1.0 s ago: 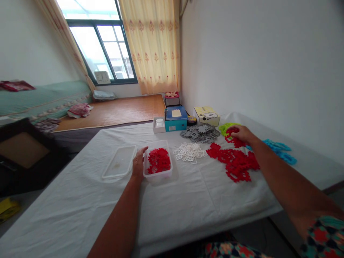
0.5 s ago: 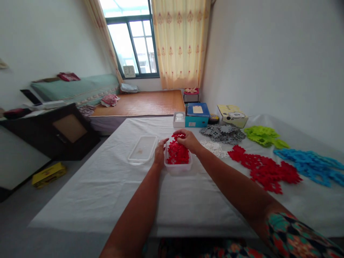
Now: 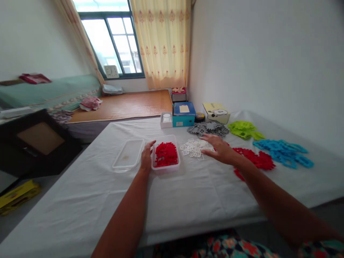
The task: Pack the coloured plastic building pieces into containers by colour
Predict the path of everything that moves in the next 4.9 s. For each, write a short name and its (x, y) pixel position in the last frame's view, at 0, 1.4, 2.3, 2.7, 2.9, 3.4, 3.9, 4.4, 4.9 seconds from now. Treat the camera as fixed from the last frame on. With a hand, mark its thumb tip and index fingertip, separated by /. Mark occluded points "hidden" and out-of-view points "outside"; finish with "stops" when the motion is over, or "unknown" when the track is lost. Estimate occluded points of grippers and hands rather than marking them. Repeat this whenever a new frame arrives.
handful of red building pieces: hidden (239, 153) (241, 152) (244, 141) (217, 131) (164, 148) hidden hidden hidden
handful of red building pieces: hidden hidden hidden (222, 149) (222, 149) (222, 149) (220, 150) (221, 144) (194, 135)
right hand: (204, 152)/(202, 139) (239, 161)/(235, 146) (240, 157)/(237, 150) (237, 145)/(238, 141) (212, 138)/(212, 131) (179, 146)/(176, 136) (216, 155)/(216, 144) (223, 148)/(218, 139) (195, 141)/(193, 131)

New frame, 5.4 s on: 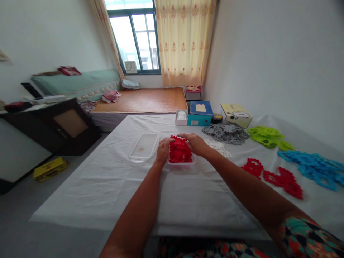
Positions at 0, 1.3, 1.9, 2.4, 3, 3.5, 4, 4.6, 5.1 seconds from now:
handful of red building pieces: (253, 168) (250, 166) (178, 153) hidden hidden hidden hidden hidden hidden
handful of red building pieces: (285, 181) (285, 181) (285, 181) (285, 181) (290, 176) (277, 175) (194, 148) (185, 150) hidden
left hand: (168, 139)/(175, 141) (167, 140)/(173, 140) (167, 140)/(173, 139) (172, 142)/(176, 142) (174, 144)/(176, 142) (173, 143)/(176, 145) (168, 141)/(174, 145) (163, 138)/(170, 141) (158, 147)/(157, 147)
right hand: (185, 144)/(175, 136) (246, 170)/(243, 162) (176, 153)/(171, 151) (200, 152)/(194, 143) (288, 185)/(279, 166) (272, 182)/(271, 173) (189, 153)/(185, 148) (187, 158)/(182, 147) (189, 149)/(185, 145)

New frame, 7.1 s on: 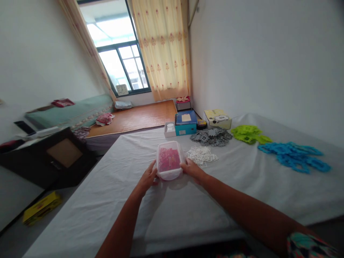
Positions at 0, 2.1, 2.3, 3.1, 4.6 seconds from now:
clear plastic container: (170, 163) hidden hidden (334, 154) (333, 155)
clear plastic lid: (169, 157) hidden hidden (337, 147) (336, 149)
left hand: (159, 168)/(157, 160) (176, 159)/(176, 159) (179, 160)/(179, 159) (180, 152)/(179, 151) (168, 150)/(167, 144)

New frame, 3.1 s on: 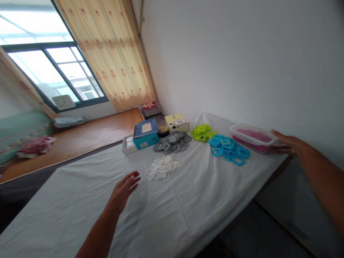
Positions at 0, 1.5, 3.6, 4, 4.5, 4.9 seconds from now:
white cardboard box: (129, 146) (129, 146) (127, 155) (143, 199) (154, 202) (153, 201)
white moulded box insert: (130, 143) (130, 143) (122, 151) (137, 199) (145, 209) (144, 208)
left hand: (135, 177)/(137, 174) (122, 177)/(121, 169) (118, 179)/(118, 170) (107, 179)/(112, 175) (130, 187)/(135, 183) (132, 185)/(136, 181)
right hand: (270, 133)/(271, 140) (123, 183)/(126, 186) (116, 176)/(117, 168) (151, 211)/(152, 211) (135, 206)/(134, 195) (134, 206)/(135, 186)

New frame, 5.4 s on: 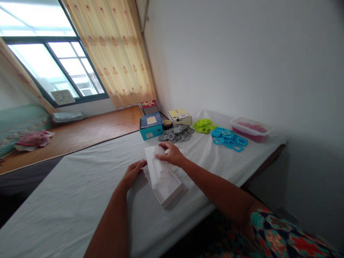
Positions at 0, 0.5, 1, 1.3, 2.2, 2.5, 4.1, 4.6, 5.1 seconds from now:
white moulded box insert: (157, 166) (210, 160) (207, 162) stops
handful of blue building pieces: hidden hidden (218, 134) (219, 134) (225, 125) (203, 126) (162, 182) (162, 182) hidden
handful of blue building pieces: hidden hidden hidden hidden hidden hidden (218, 130) (218, 124) (159, 172)
left hand: (146, 162)/(151, 163) (151, 165)/(153, 165) (151, 165)/(153, 165) (150, 165)/(153, 165) (150, 165)/(153, 165) (150, 166)/(153, 167) (150, 162)/(154, 168) (149, 163)/(152, 170) (149, 164)/(152, 172)
right hand: (156, 156)/(158, 146) (204, 149)/(203, 142) (216, 138)/(216, 129) (220, 139)/(217, 129) (228, 127)/(228, 120) (203, 130)/(199, 125) (216, 133)/(221, 126) (218, 124)/(220, 124) (159, 173)/(152, 171)

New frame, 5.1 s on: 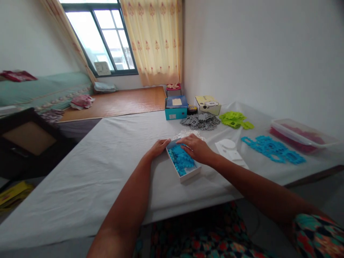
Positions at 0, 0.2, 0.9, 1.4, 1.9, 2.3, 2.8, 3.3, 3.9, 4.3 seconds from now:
handful of blue building pieces: (268, 147) (268, 147) (260, 141) (255, 137) (257, 135) (253, 121) (177, 146) (178, 151) hidden hidden
left hand: (171, 140)/(171, 148) (170, 140)/(169, 149) (171, 139)/(171, 147) (171, 139)/(171, 147) (171, 139)/(171, 147) (171, 139)/(170, 148) (166, 135)/(172, 141) (173, 143)/(176, 141) (173, 139)/(176, 139) (173, 139)/(175, 139)
right hand: (180, 150)/(174, 146) (178, 157)/(173, 156) (252, 144)/(260, 130) (251, 142)/(253, 132) (251, 137)/(255, 130) (245, 121)/(251, 116) (169, 142)/(171, 138) (188, 156)/(182, 155) (223, 143)/(218, 135) (272, 156)/(275, 146)

